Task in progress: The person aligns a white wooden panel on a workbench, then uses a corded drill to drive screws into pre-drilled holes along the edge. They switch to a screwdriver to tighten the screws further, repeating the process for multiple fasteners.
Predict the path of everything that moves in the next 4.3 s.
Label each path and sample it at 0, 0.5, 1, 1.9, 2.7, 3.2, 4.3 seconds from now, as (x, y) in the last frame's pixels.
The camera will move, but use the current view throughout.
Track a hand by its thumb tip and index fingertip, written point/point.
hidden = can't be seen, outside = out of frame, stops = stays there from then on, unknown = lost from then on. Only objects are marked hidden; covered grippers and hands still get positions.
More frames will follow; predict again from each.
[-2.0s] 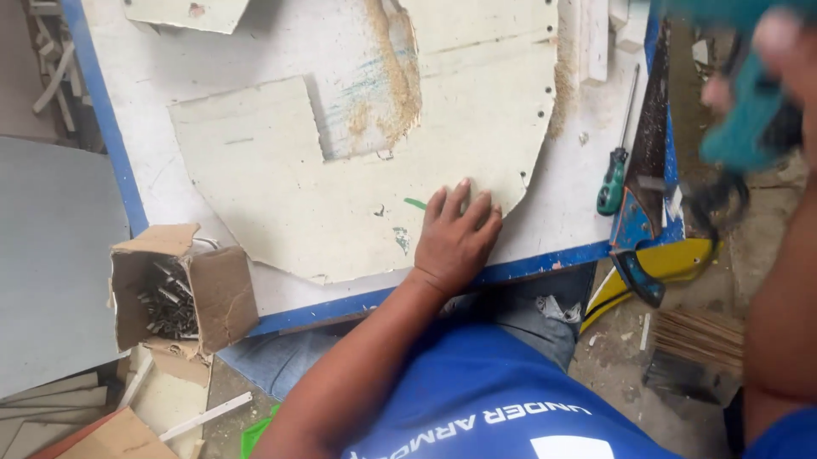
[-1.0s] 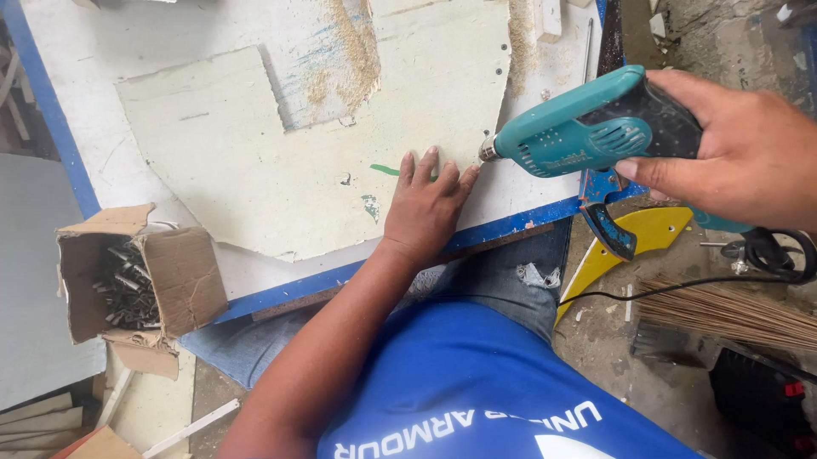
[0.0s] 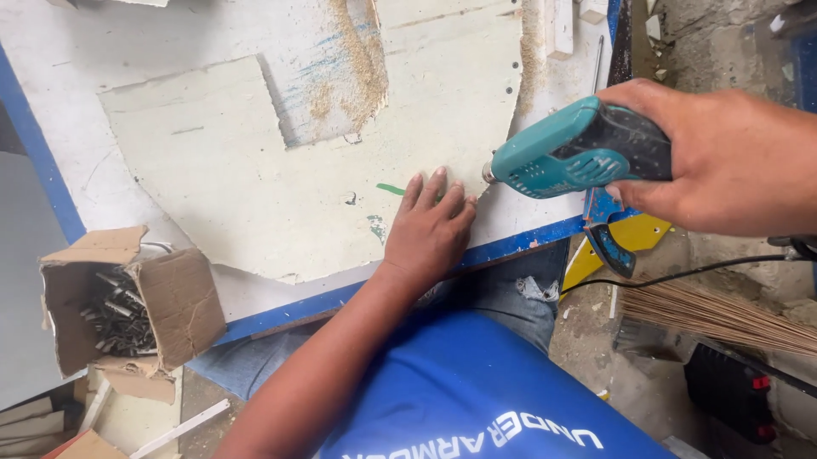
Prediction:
teal corded electric drill: (591, 150) (595, 159) (587, 150) (582, 194) (534, 226) (529, 238) (651, 35)
left hand: (465, 218)/(471, 202) (447, 218)/(450, 216) (424, 237)/(462, 203) stops
right hand: (600, 188)/(583, 90) (614, 194)/(593, 115) (606, 201)/(590, 115) (594, 247)/(574, 175) (563, 257)/(511, 184) (557, 268)/(498, 186) outside/(620, 25)

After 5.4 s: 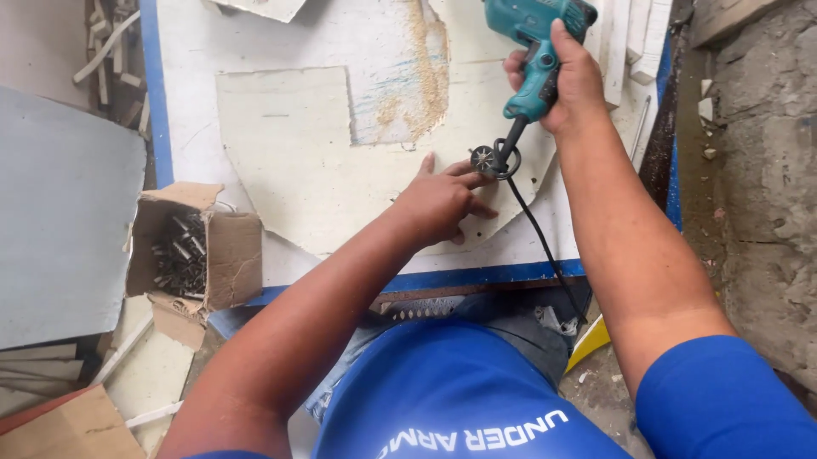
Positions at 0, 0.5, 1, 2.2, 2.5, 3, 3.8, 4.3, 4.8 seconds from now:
teal corded electric drill: (546, 28) (542, 34) (546, 54) stops
small metal screw: hidden hidden hidden (330, 224) (565, 207) (534, 200) hidden hidden (526, 199)
left hand: (452, 243)/(495, 214) (458, 236)/(500, 216) (479, 243)/(494, 219) stops
right hand: (555, 21)/(532, 41) (528, 49)/(539, 46) (160, 210)/(155, 216) (296, 217)/(290, 204) (566, 205)/(553, 187) (531, 195)/(534, 189) (523, 192)/(533, 203) (524, 193)/(532, 202) (606, 229)/(593, 197)

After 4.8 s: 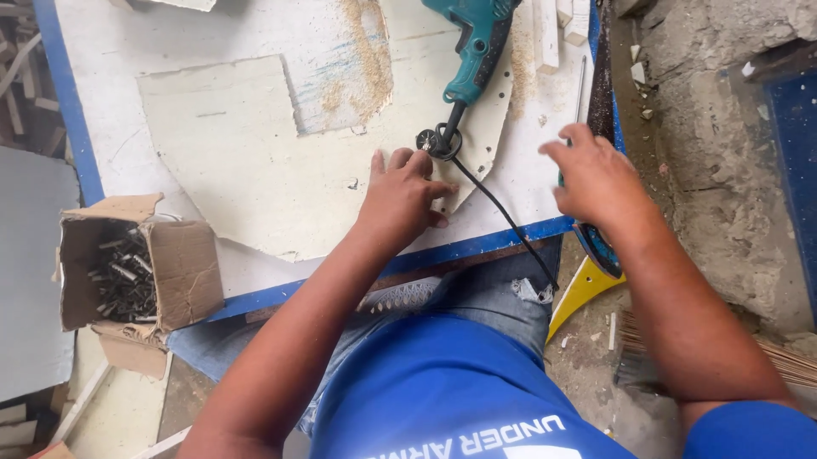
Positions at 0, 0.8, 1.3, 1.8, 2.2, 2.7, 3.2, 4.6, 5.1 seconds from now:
green-handled screwdriver: (572, 138) (699, 116) (562, 121) (542, 122) (550, 99) (552, 125) (530, 110) (555, 123) (524, 119)
right hand: (560, 187)/(545, 158) (804, 71)/(763, 54) (612, 63)/(578, 87) (576, 68)/(550, 94) (619, 30)/(566, 42) (530, 112)/(577, 93) (580, 59)/(535, 38) (555, 90)/(553, 74) (527, 109)/(517, 70)

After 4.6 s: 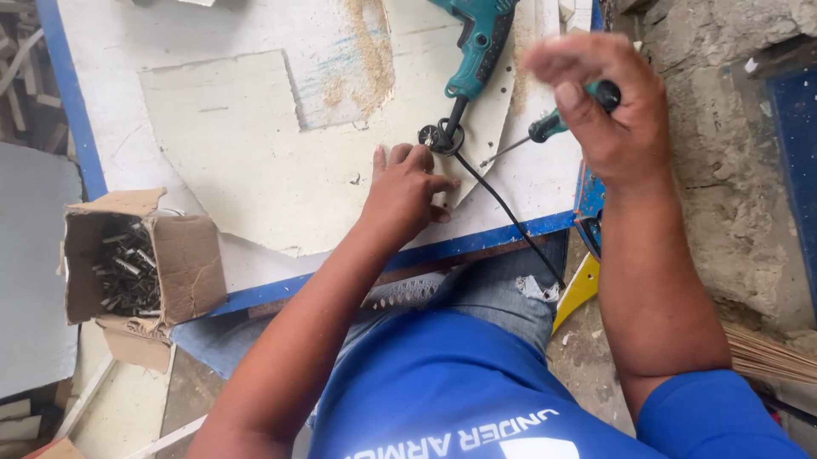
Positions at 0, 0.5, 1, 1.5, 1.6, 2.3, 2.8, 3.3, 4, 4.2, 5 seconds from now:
green-handled screwdriver: (557, 121) (524, 116) (558, 119) (549, 121) (552, 119) (555, 117) (541, 114) (546, 116) (545, 120) (544, 123) (529, 129)
right hand: (557, 87)/(555, 72) (529, 106)/(520, 68) (599, 60)/(596, 66) (536, 81)/(584, 87) (540, 81)/(578, 59) (599, 57)/(587, 74) (543, 98)/(562, 73) (553, 70)/(564, 61) (540, 79)/(567, 80) (539, 98)/(560, 87) (536, 157)/(508, 112)

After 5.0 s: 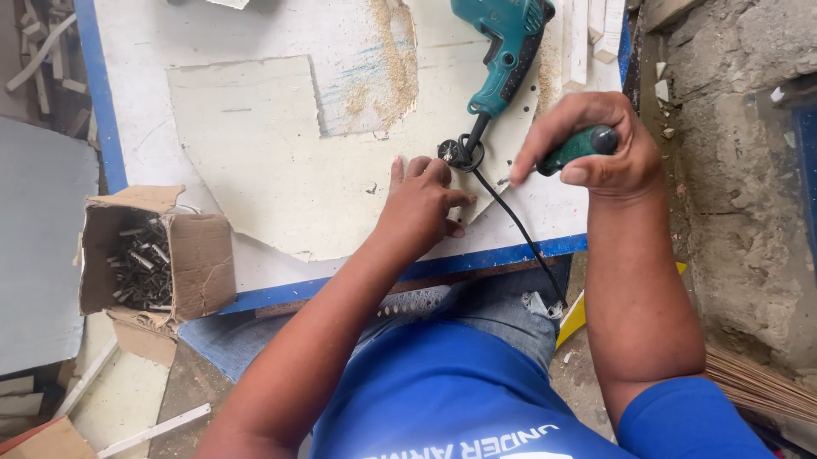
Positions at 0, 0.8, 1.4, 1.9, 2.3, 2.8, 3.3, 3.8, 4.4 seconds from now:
green-handled screwdriver: (559, 156) (563, 150) (574, 159) (565, 166) (563, 141) (578, 142) (576, 136) (582, 149) (570, 163)
right hand: (563, 184)/(538, 137) (604, 127)/(551, 102) (598, 167)/(547, 81) (584, 201)/(534, 167) (625, 82)/(580, 119) (647, 67)/(615, 66) (626, 80)/(600, 57) (597, 151)/(537, 132) (571, 170)/(507, 118)

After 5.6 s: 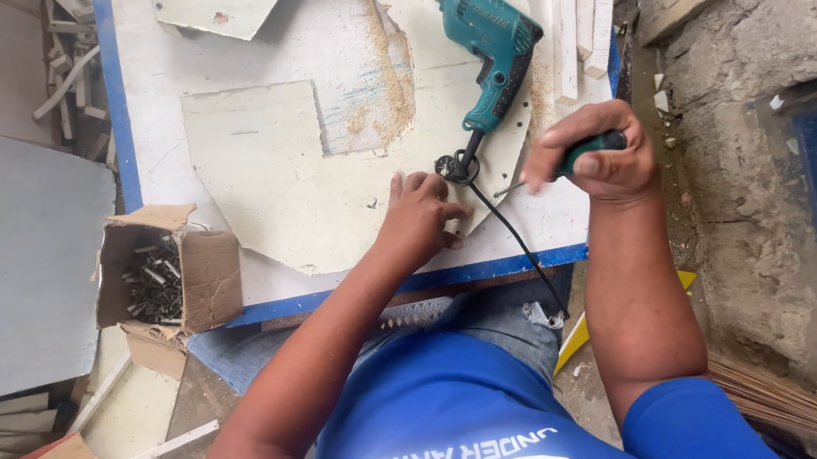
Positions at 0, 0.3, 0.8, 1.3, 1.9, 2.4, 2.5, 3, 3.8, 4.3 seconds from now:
green-handled screwdriver: (566, 163) (571, 155) (571, 143) (561, 168) (558, 167) (542, 171) (549, 165) (542, 183) (552, 163) (559, 167)
right hand: (578, 172)/(548, 154) (623, 91)/(585, 91) (633, 76)/(595, 78) (588, 175)/(551, 160) (590, 148)/(567, 159) (558, 140)/(524, 131) (563, 162)/(515, 113) (562, 171)/(543, 174) (582, 155)/(572, 168) (606, 146)/(566, 140)

